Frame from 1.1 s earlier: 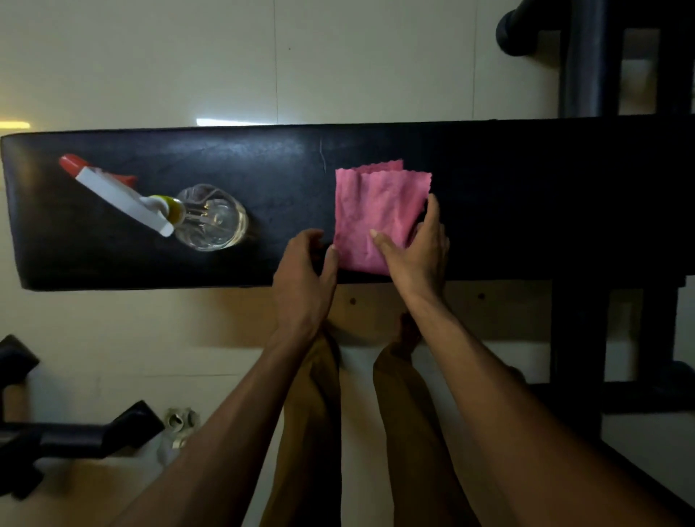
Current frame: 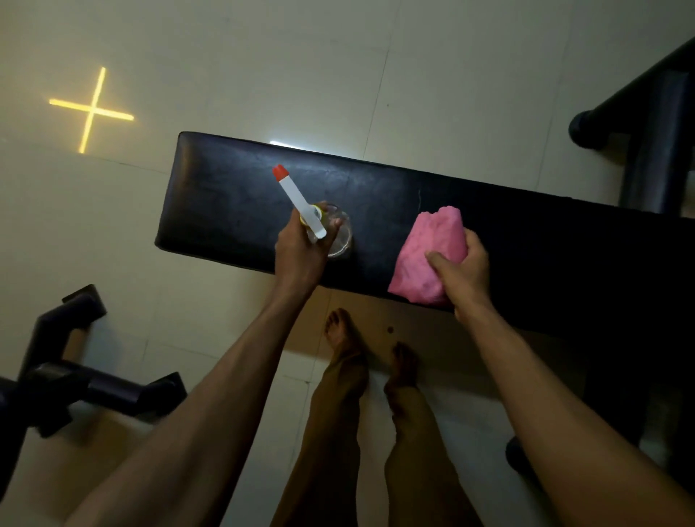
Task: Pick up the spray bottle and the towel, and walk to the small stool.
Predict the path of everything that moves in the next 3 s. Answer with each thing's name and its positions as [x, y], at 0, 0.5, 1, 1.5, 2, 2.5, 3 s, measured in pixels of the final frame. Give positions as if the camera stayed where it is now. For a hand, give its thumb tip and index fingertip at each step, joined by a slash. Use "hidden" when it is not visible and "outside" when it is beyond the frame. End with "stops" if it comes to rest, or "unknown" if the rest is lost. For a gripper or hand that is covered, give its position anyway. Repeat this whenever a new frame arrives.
clear spray bottle with white and red nozzle: [319, 223] [229, 378] outside outside outside outside outside
pink towel: [429, 255] [401, 289] outside outside outside outside outside
left hand: [338, 221]/[326, 209] [245, 378]/[205, 352] outside outside outside outside outside
right hand: [431, 253]/[456, 225] [395, 294]/[419, 240] outside outside outside outside outside

